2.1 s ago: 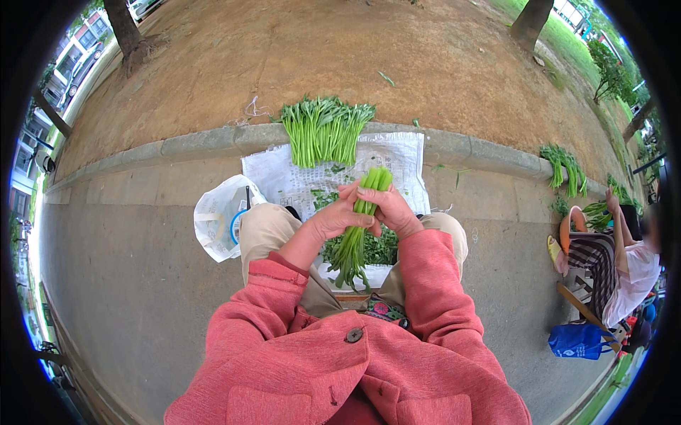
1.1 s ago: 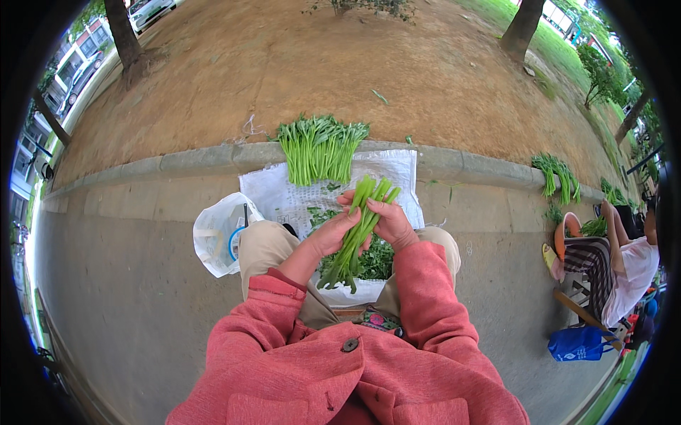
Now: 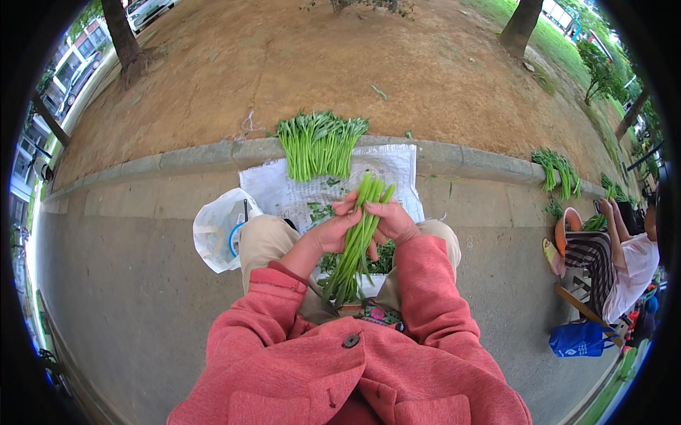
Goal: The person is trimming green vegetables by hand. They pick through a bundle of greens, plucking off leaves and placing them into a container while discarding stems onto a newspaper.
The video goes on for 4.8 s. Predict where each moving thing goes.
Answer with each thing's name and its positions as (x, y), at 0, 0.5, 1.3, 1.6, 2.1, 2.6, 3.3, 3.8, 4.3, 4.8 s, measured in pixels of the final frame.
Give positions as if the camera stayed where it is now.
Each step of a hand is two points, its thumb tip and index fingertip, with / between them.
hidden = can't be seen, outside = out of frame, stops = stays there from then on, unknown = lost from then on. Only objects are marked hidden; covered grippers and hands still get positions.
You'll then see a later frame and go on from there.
bunch of green leafy stalks: (359, 233) (360, 216) (365, 210) (361, 225) (361, 227) (372, 209) (391, 208) stops
left hand: (355, 206)/(382, 220) (373, 229)/(373, 203) (352, 197)/(350, 190) (343, 187)/(345, 170) (344, 186)/(340, 174) (364, 220)/(358, 220) (361, 222)/(361, 232) (353, 240)/(359, 221) (306, 417)/outside (298, 410)/outside
right hand: (370, 201)/(351, 194) (369, 194)/(361, 180) (372, 189)/(365, 185) (355, 206)/(347, 203) (356, 199)/(349, 200) (378, 178)/(372, 178) (397, 171)/(397, 172) (413, 168)/(411, 169) stops

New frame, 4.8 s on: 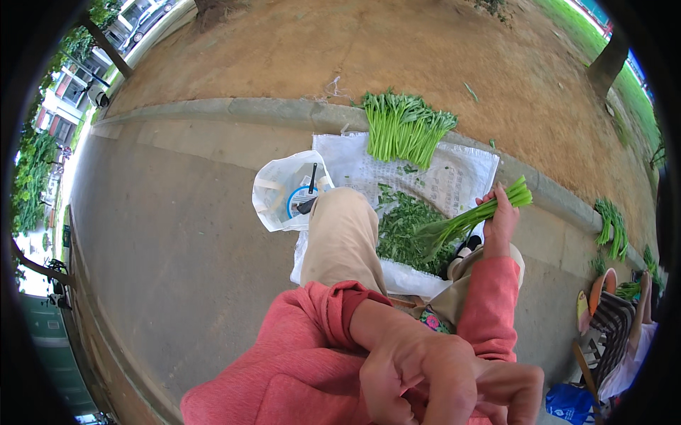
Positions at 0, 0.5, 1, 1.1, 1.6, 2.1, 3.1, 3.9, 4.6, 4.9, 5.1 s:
bunch of green leafy stalks: (468, 220) (472, 211) (464, 216) (465, 215) (471, 212) (440, 229) (440, 239) (409, 190) (414, 194) stops
left hand: outside (471, 259)/(465, 244) (447, 214)/(439, 213) (448, 220)/(438, 218) (436, 209)/(438, 201) (446, 204)/(455, 189) (450, 237)/(457, 238) (420, 156)/(418, 165) (428, 164)/(423, 169) (432, 172)/(426, 173) (432, 175)/(428, 175)
right hand: (499, 184)/(498, 187) (499, 183)/(497, 184) (488, 183)/(487, 185) (485, 184)/(484, 185) (497, 182)/(493, 186) (447, 200)/(442, 191) (453, 209)/(435, 205) (420, 212)/(429, 205) (433, 204)/(435, 202) stops

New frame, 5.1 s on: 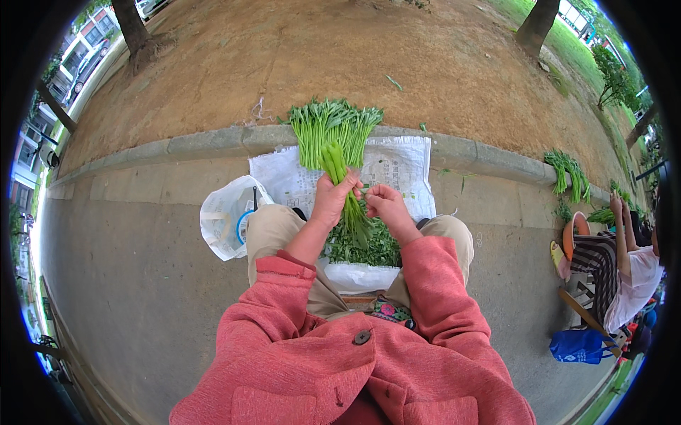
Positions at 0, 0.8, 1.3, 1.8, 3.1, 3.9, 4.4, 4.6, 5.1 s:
bunch of green leafy stalks: (346, 193) (370, 233) (386, 203) (388, 205) (362, 220) (353, 208) (353, 205) (354, 200) (367, 220)
left hand: (354, 171)/(351, 172) (382, 221)/(389, 225) (369, 202)/(363, 193) (376, 210)/(372, 209) (383, 224)/(382, 206) (378, 208)/(368, 189) (374, 188)/(369, 188) (372, 190)/(367, 189) (390, 229)/(382, 219)
right hand: (367, 197)/(366, 196) (372, 208)/(355, 205) (396, 170)/(393, 173) (392, 173)/(393, 179) (365, 196)/(367, 182) (369, 196)/(367, 196) (370, 195)/(367, 200) (369, 202)/(367, 204) (392, 191)/(370, 174)

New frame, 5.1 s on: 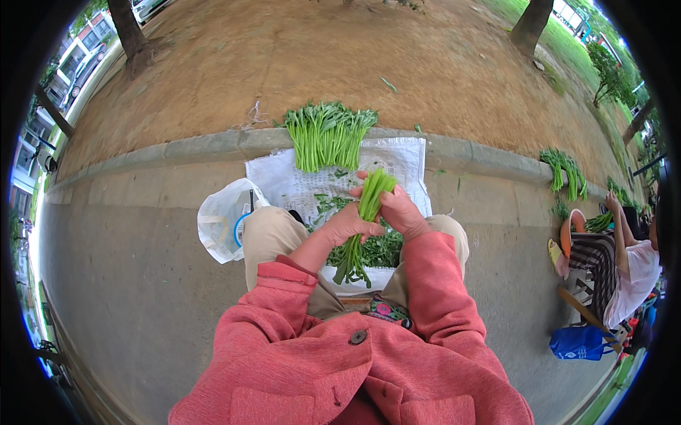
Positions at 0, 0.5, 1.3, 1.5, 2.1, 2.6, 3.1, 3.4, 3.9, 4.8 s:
bunch of green leafy stalks: (362, 221) (366, 217) (375, 214) (374, 215) (375, 211) (369, 216) (367, 218) (367, 220) (379, 217) (366, 228)
left hand: (384, 230)/(377, 220) (380, 223)/(370, 209) (369, 207)/(367, 207) (366, 206)/(368, 209) (372, 206)/(368, 205) (371, 209)/(368, 207) (365, 204)/(362, 210) (362, 201)/(363, 207) (365, 201)/(356, 184) (382, 223)/(375, 227)
right hand: (385, 192)/(364, 175) (379, 180)/(375, 184) (371, 182)/(373, 187) (369, 186)/(370, 188) (379, 178)/(376, 179) (365, 187)/(365, 188) (359, 190)/(360, 193) (360, 189)/(362, 194) (391, 171)/(386, 181) (381, 183)/(360, 175)

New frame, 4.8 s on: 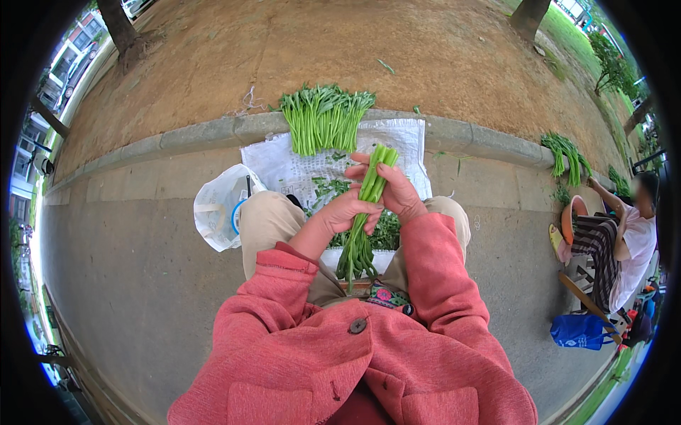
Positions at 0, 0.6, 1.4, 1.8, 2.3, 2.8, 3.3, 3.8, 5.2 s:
bunch of green leafy stalks: (365, 210) (359, 200) (364, 200) (347, 192) (314, 170) (319, 171) (309, 172) (314, 174) (372, 200)
left hand: (382, 205)/(375, 210) (378, 189)/(376, 192) (382, 200)/(382, 177) (363, 175)/(362, 173) (315, 145)/(318, 147) (328, 152)/(330, 154) (304, 148)/(311, 150) (320, 150)/(326, 157) (383, 210)/(385, 201)
right hand: (380, 163)/(358, 156) (369, 167)/(352, 164) (358, 165)/(355, 165) (357, 166)/(352, 163) (355, 188)/(352, 178) (358, 186)/(358, 190) (368, 176)/(369, 183) (370, 171)/(369, 159) (382, 154)/(378, 152)

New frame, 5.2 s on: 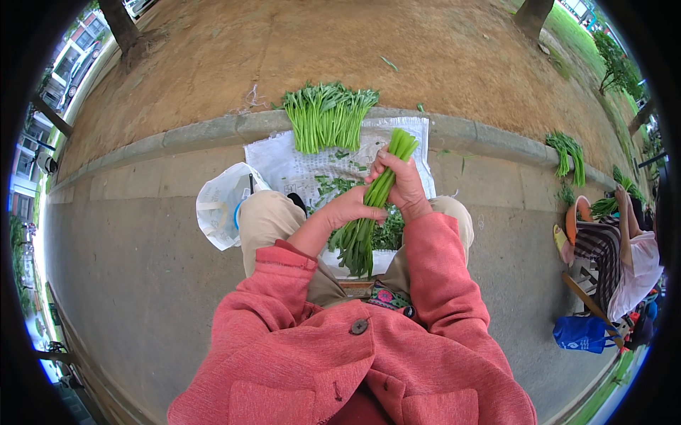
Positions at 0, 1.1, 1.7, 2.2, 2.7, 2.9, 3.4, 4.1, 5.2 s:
bunch of green leafy stalks: (373, 200) (388, 185) (392, 182) (387, 182) (385, 185) (384, 185) (384, 184) (386, 184) (366, 211)
left hand: (385, 210)/(387, 200) (371, 194)/(370, 192) (354, 185)/(355, 180) (375, 197)/(371, 191) (375, 194)/(373, 192) (375, 195)/(372, 194) (373, 193)/(374, 190) (354, 185)/(354, 184) (373, 215)/(391, 195)
right hand: (384, 154)/(379, 151) (392, 148)/(395, 150) (403, 144)/(406, 144) (387, 152)/(391, 152) (384, 154)/(388, 153) (383, 155)/(388, 153) (383, 156)/(387, 154) (388, 152)/(392, 151) (363, 191)/(350, 169)

